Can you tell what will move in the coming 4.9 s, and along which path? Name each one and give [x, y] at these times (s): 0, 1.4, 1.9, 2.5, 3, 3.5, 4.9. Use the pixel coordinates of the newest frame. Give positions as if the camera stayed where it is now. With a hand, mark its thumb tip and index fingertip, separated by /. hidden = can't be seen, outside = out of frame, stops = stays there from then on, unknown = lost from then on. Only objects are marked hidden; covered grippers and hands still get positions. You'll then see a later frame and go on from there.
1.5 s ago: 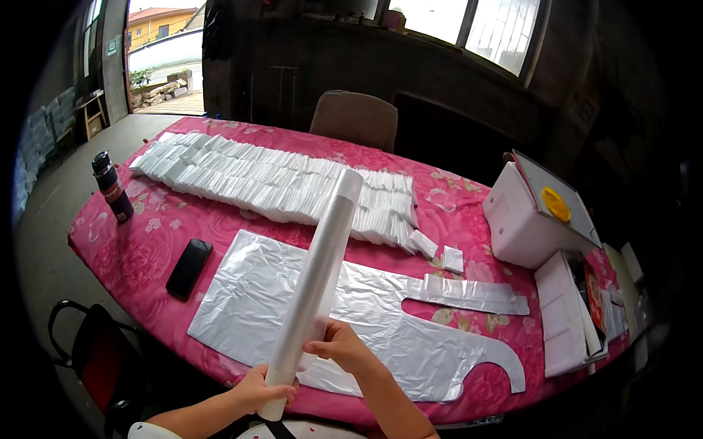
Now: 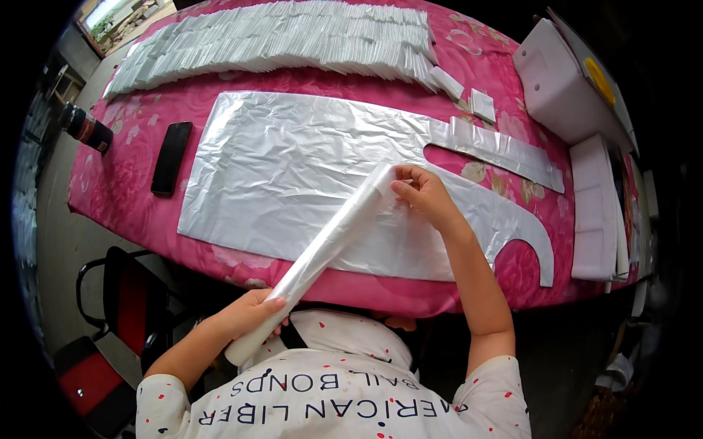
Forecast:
white plastic pipe: [313, 263] [357, 226] [351, 229] [475, 178] [401, 209] [363, 245] [401, 145]
translucent white plastic bag: [330, 241] [380, 190] [371, 190] [370, 207] [372, 223] [381, 221] [390, 199]
left hand: [286, 300]/[292, 307] [348, 259]/[357, 232] [341, 312]/[356, 271] [345, 282]/[344, 227] [335, 311]/[365, 281] [357, 310]/[385, 297] [363, 237]/[363, 196]
right hand: [391, 184]/[392, 172] [422, 143]/[422, 149] [395, 171]/[398, 152] [480, 211]/[492, 187] [417, 232]/[417, 199] [391, 258]/[377, 232] [393, 225]/[394, 236]

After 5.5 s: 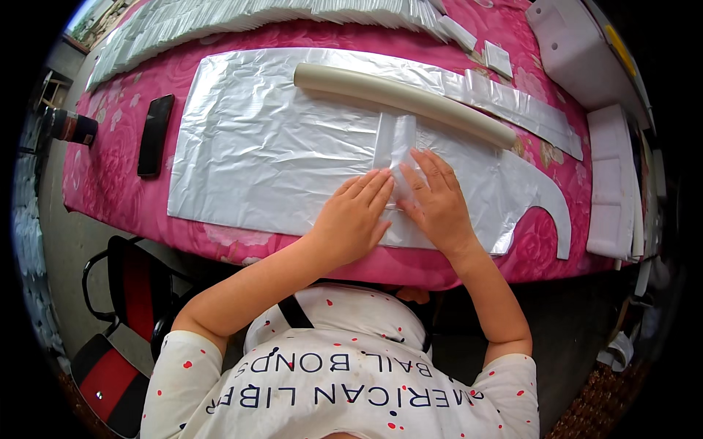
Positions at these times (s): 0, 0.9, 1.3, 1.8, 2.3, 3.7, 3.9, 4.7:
white plastic pipe: [409, 98] [409, 98] [409, 98] [409, 98] [409, 98] [409, 98] [406, 118] [403, 192]
translucent white plastic bag: [397, 165] [388, 204] [387, 181] [396, 184] [382, 166] [500, 56] stops
left hand: [384, 221]/[390, 180] [359, 237]/[380, 207] [365, 183]/[353, 138] [403, 227]/[392, 158] [310, 262]/[319, 255] [319, 258]/[326, 241] [346, 246]/[359, 215] [410, 248]/[410, 203]
right hand: [406, 200]/[405, 166] [404, 221]/[396, 209] [404, 188]/[405, 200] [401, 198]/[411, 201] [349, 188]/[356, 147] [453, 99]/[457, 81] [440, 175]/[445, 144] [575, 389]/[576, 361]

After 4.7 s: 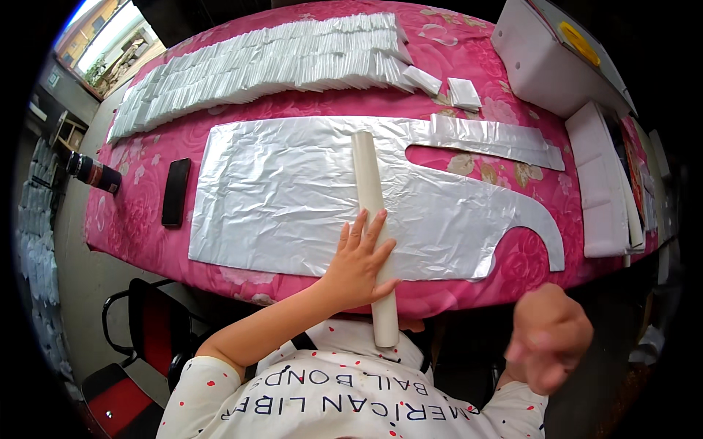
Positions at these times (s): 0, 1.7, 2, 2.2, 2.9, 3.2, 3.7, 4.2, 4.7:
left hand: [394, 281]/[390, 242] [387, 284]/[384, 244] [388, 283]/[387, 245] [391, 281]/[392, 246] [399, 266]/[399, 242] stops

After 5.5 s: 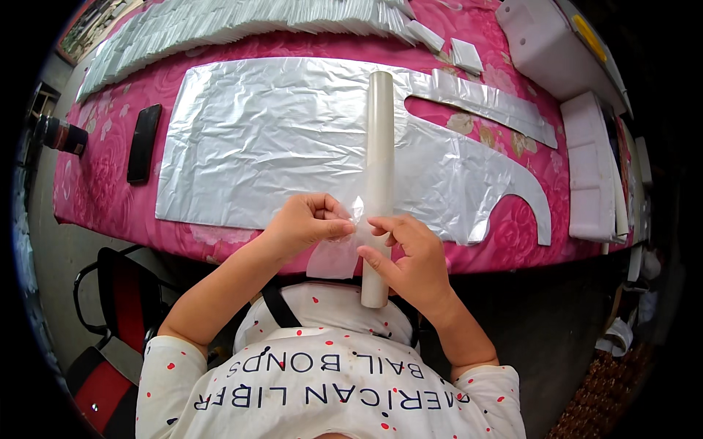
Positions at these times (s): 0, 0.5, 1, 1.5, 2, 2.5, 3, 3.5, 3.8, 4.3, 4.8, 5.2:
white plastic pipe: [378, 187] [378, 187] [378, 187] [381, 185] [384, 188] [386, 186] [386, 186] [386, 186] [386, 186] [380, 189] [359, 185] [218, 178]
translucent white plastic bag: [335, 151] [338, 153] [335, 154] [337, 154] [341, 148] [338, 147] [342, 142] [329, 146] [321, 142] [299, 144] [294, 160] [257, 162]
left hand: [350, 228]/[346, 220] [349, 200]/[346, 204] [304, 191]/[304, 199] [210, 156]/[214, 132] [364, 201]/[370, 163] [365, 200]/[368, 164] unknown
right hand: [361, 253]/[367, 224] [505, 198]/[502, 197] [381, 281]/[399, 279] [376, 282]/[386, 278] [380, 274]/[400, 276] [399, 90]/[389, 97] [546, 92]/[541, 79] [293, 38]/[280, 32] [186, 163]/[192, 140] [369, 194]/[372, 154] [353, 208]/[338, 168] [230, 192]/[213, 166]

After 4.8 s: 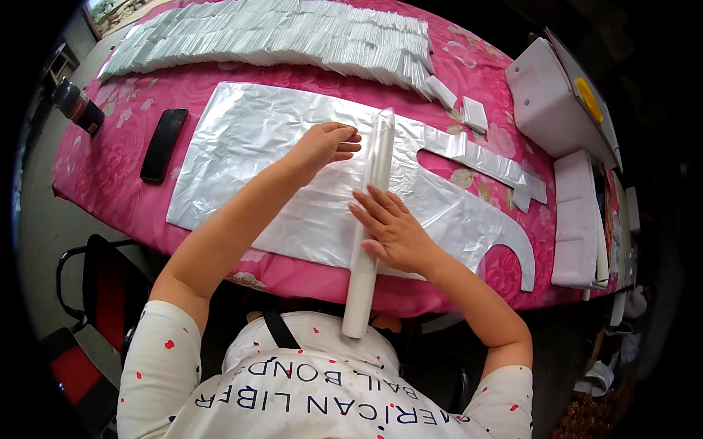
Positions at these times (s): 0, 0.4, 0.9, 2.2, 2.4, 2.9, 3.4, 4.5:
white plastic pipe: [370, 225] [247, 198] [197, 193] [320, 200] [330, 201] [306, 237] [301, 246] [349, 235]
translucent white plastic bag: [308, 192] [251, 186] [208, 168] [331, 172] [342, 175] [321, 215] [318, 221] [374, 191]
left hand: [348, 126]/[355, 131] [175, 204]/[186, 197] [213, 275]/[195, 243] [284, 295]/[318, 285] [300, 275]/[318, 268] [277, 277]/[288, 292] [270, 299]/[283, 304] [284, 264]/[287, 236]
right hand: [360, 244]/[351, 206] [251, 213]/[238, 185] [191, 171]/[210, 127] [302, 194]/[301, 177] [304, 201]/[312, 186] [364, 164]/[370, 160] [363, 157]/[361, 162] [422, 132]/[420, 135]

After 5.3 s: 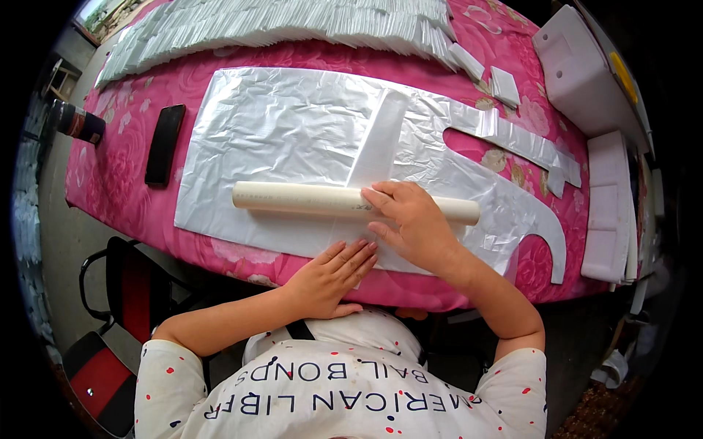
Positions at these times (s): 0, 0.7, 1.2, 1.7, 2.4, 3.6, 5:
white plastic pipe: [355, 202] [400, 202] [383, 116] [381, 123] stops
translucent white plastic bag: [369, 171] [364, 200] [365, 199] [364, 212] [370, 182] [366, 214] [363, 201]
left hand: [363, 309]/[370, 256] [349, 294]/[376, 262] [350, 294]/[377, 275] [337, 292]/[360, 268] [354, 244]/[353, 194] [345, 261]/[360, 239] [349, 208]/[335, 173]
right hand: [379, 214]/[373, 186] [437, 219]/[429, 191] [409, 130]/[397, 103] [382, 261]/[357, 241] [374, 204]/[382, 217] [385, 239]/[367, 231] [379, 203]/[386, 208]

